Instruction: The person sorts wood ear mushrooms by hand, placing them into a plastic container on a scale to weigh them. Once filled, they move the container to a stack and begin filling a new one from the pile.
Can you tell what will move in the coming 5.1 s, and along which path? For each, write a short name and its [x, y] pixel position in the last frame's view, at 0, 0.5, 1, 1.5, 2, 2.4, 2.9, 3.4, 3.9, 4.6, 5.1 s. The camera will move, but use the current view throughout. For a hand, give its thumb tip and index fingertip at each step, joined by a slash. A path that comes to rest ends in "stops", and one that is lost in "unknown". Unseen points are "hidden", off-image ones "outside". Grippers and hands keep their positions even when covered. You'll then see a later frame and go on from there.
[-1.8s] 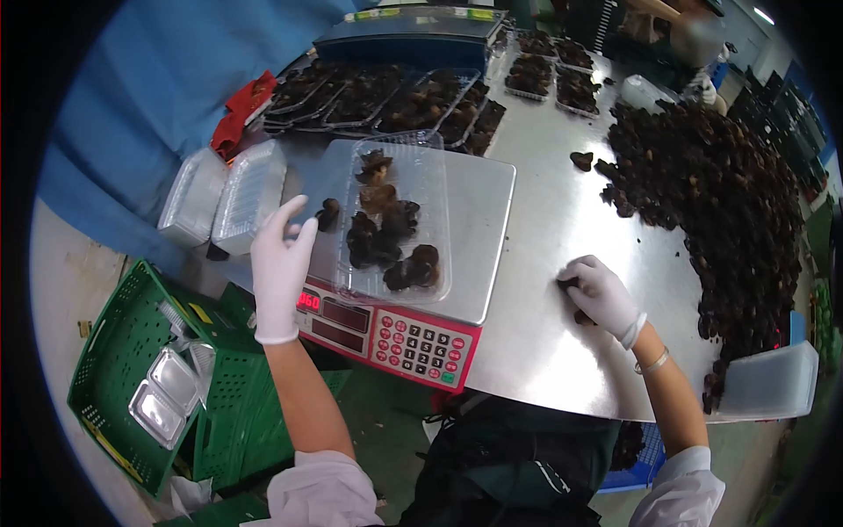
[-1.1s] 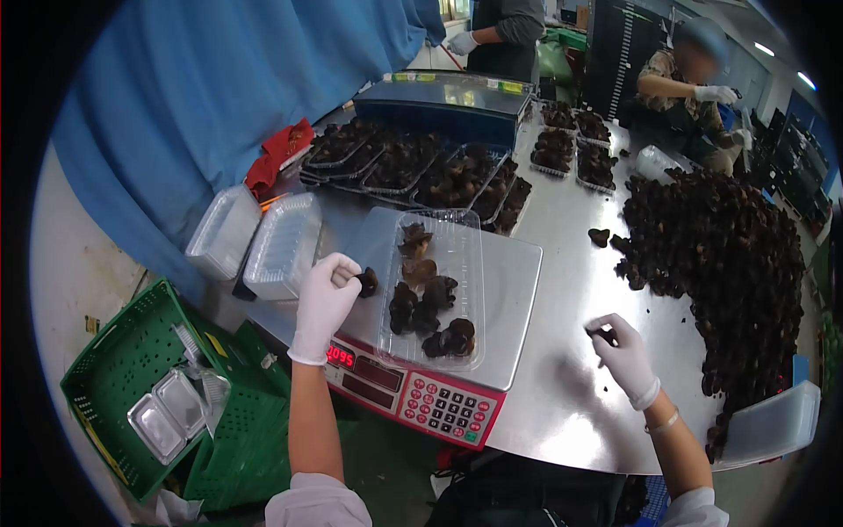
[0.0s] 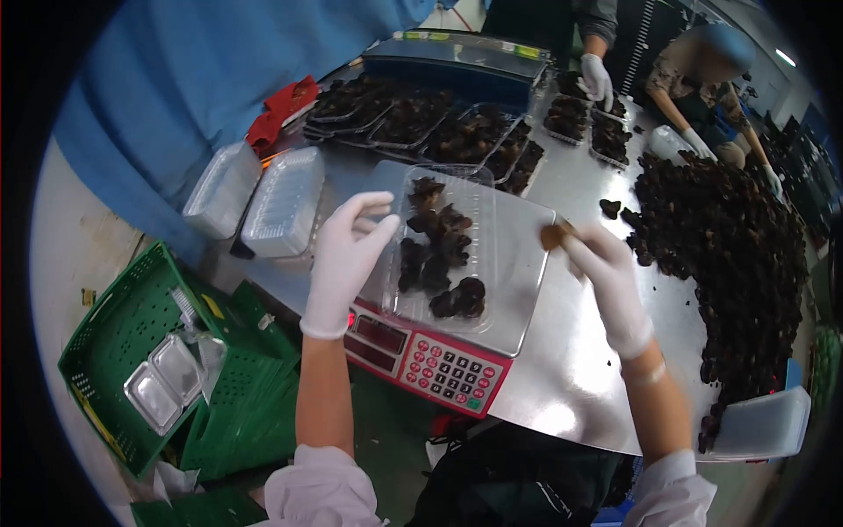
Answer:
left hand: [396, 227]/[395, 205] [596, 401]/[600, 398] [573, 378]/[582, 345] [577, 393]/[591, 366] [576, 397]/[591, 369] [582, 401]/[597, 376] [582, 398]/[595, 379] [610, 372]/[620, 325] [607, 353]/[620, 318] [611, 354]/[604, 335] [607, 349]/[605, 316]
right hand: [565, 247]/[555, 244] [682, 513]/[680, 500] [545, 388]/[559, 347] [647, 317]/[666, 293] [676, 312]/[699, 310] [679, 437]/[703, 424] [717, 281]/[745, 262] [716, 316]/[738, 297] [692, 351]/[706, 329] [630, 408]/[628, 381] [660, 368]/[664, 344]

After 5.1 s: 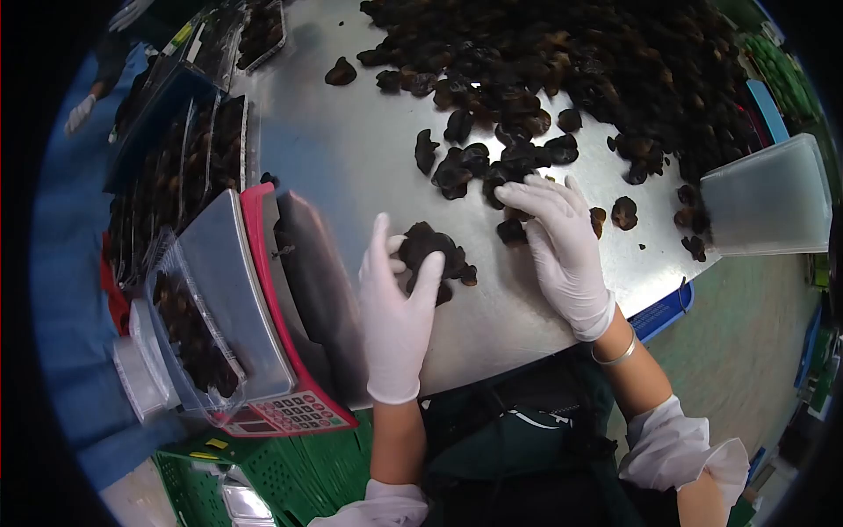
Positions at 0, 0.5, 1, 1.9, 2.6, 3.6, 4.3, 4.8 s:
large brown wood ear mushroom: [427, 246] [432, 247] [475, 314] hidden hidden hidden hidden hidden
oval black wood ear mushroom: hidden [463, 255] [465, 240] [452, 241] hidden hidden hidden hidden
left hand: [426, 260]/[390, 221] [431, 286]/[414, 235] [475, 320]/[464, 276] [427, 299]/[421, 269] [460, 297]/[461, 280] [372, 301]/[356, 257] [378, 298]/[367, 255] [380, 296]/[375, 256]
right hand: [534, 227]/[504, 196] [493, 296]/[468, 264] [528, 339]/[536, 268] [486, 255]/[454, 231] [573, 305]/[568, 267] [476, 271]/[436, 244] [534, 259]/[513, 232] [457, 269]/[424, 253]

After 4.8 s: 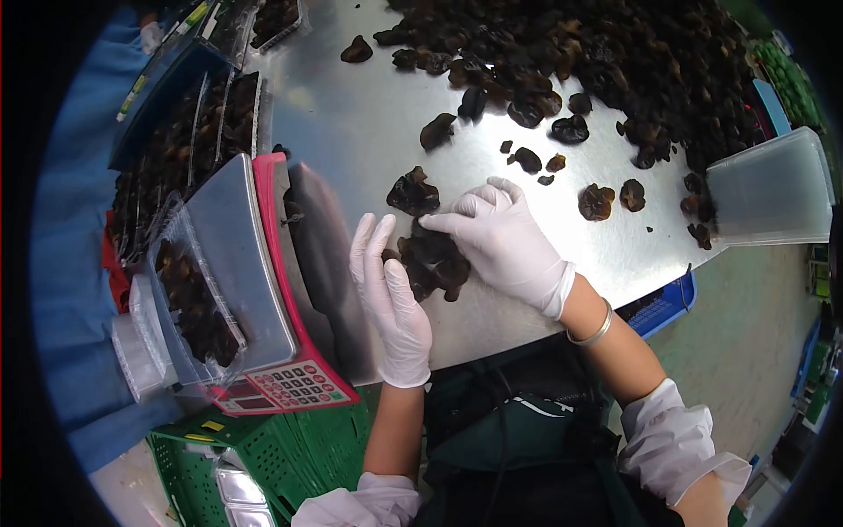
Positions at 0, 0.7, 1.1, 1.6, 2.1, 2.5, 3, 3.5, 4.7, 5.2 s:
left hand: [391, 258]/[387, 221] [417, 254]/[414, 224] [427, 254]/[419, 226] [426, 252]/[419, 226] [428, 251]/[414, 224] [435, 254]/[420, 222] [426, 255]/[410, 223] [424, 258]/[410, 229] [411, 253]/[380, 216] [397, 255]/[367, 215]
right hand: [468, 239]/[436, 220] [570, 277]/[569, 245] [689, 271]/[689, 253] [570, 205]/[574, 164] [582, 206]/[593, 204] [714, 275]/[717, 270] [645, 228]/[669, 183] [496, 127]/[500, 83] [418, 198]/[417, 164] [512, 225]/[504, 172]

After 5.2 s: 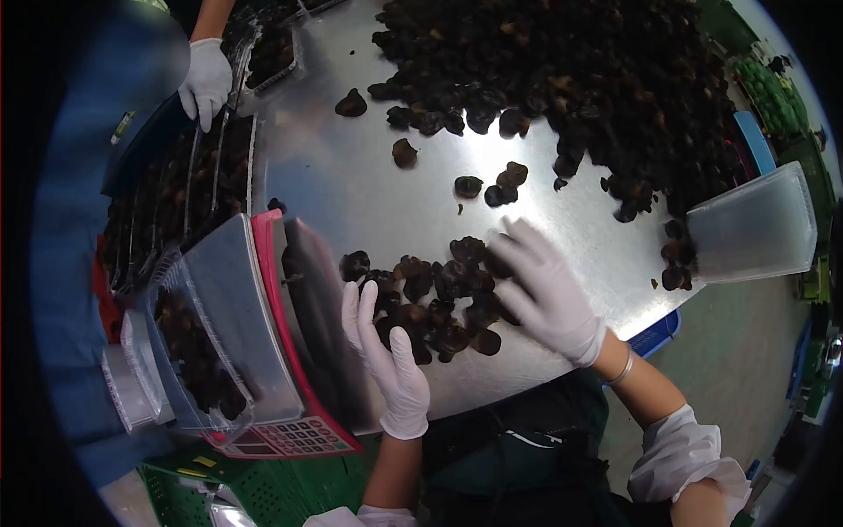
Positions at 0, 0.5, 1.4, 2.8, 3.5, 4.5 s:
left hand: [399, 326]/[367, 285] [398, 325]/[369, 285] [377, 330]/[361, 289] [425, 358]/[419, 340] [421, 350]/[414, 333] [341, 313]/[340, 271]
right hand: [503, 292]/[495, 242] [474, 183]/[474, 156] [596, 272]/[595, 246] [558, 306]/[556, 281] [671, 273]/[693, 247] [508, 367]/[509, 267]

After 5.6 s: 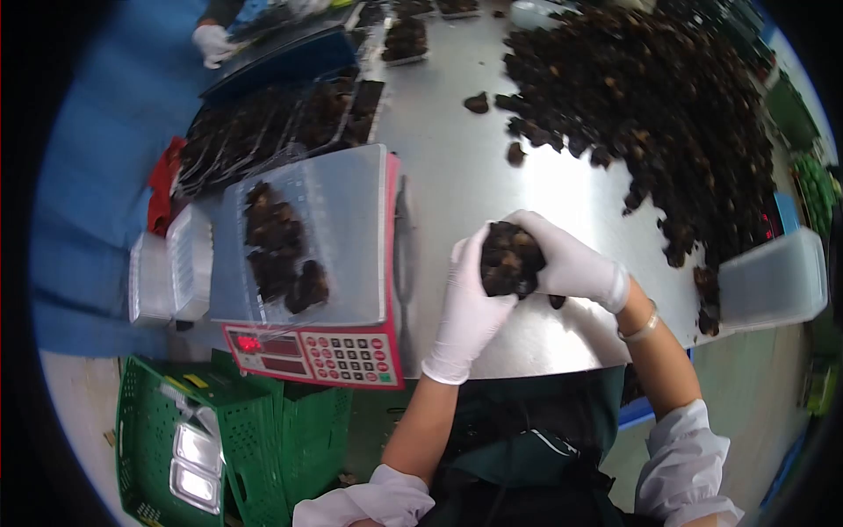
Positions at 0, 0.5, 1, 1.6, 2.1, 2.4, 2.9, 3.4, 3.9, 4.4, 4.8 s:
handful of wood ear mushrooms: [510, 260] [263, 225] [272, 224] [282, 238] stops
round amber wood ear mushroom: hidden hidden hidden hidden hidden hidden hidden [573, 219] [545, 264] [536, 268] [623, 240]
left hand: [510, 292]/[486, 225] [266, 260]/[224, 213] [314, 297]/[242, 249] [302, 328]/[259, 286] [538, 356]/[547, 342] [514, 347]/[525, 336] [525, 337]/[534, 323] [520, 329]/[525, 306] [462, 265]/[453, 231] [464, 265]/[457, 234] [470, 267]/[468, 240]
right hand: [533, 284]/[501, 233] [284, 230]/[245, 195] [256, 212]/[249, 169] [373, 126]/[353, 120] [437, 251]/[449, 204] [624, 278]/[648, 248] [639, 205]/[656, 169] [589, 192]/[603, 153] [584, 297]/[575, 273] [553, 289]/[534, 264] [647, 244]/[615, 223]

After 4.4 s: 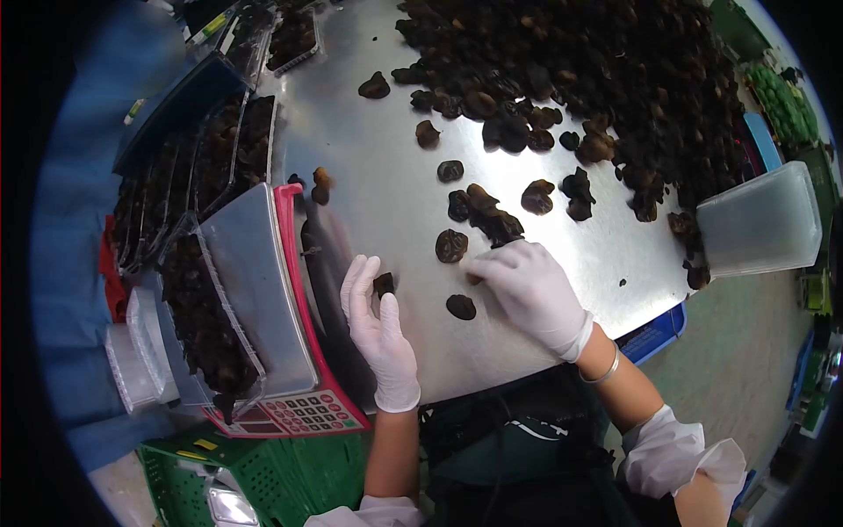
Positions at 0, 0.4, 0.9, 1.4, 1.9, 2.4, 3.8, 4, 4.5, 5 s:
round amber wood ear mushroom: [474, 274] [575, 222] [729, 313] hidden hidden hidden hidden hidden hidden hidden
large black wood ear mushroom clump: [499, 227] [499, 227] [499, 227] [499, 227] [494, 249] [518, 294] [705, 308] hidden hidden hidden
round wrinkled wood ear mushroom: [450, 246] [450, 246] [450, 246] [450, 246] [450, 246] [450, 246] [450, 246] [450, 246] [415, 281] [209, 304]
left hand: [389, 294]/[373, 260] [396, 294]/[386, 264] [394, 295]/[382, 263] [397, 296]/[389, 266] [401, 295]/[391, 267] [403, 298]/[392, 267] [379, 301]/[380, 272] [372, 300]/[372, 269] [371, 297]/[365, 271] [381, 295]/[368, 275]
right hand: [502, 289]/[472, 268] [607, 220]/[562, 198] [707, 242]/[720, 231] [517, 237]/[511, 219] [498, 259]/[493, 223] [545, 298]/[469, 255] [670, 291]/[667, 278] [517, 277]/[494, 260] [422, 308]/[396, 291] [208, 332]/[172, 309]

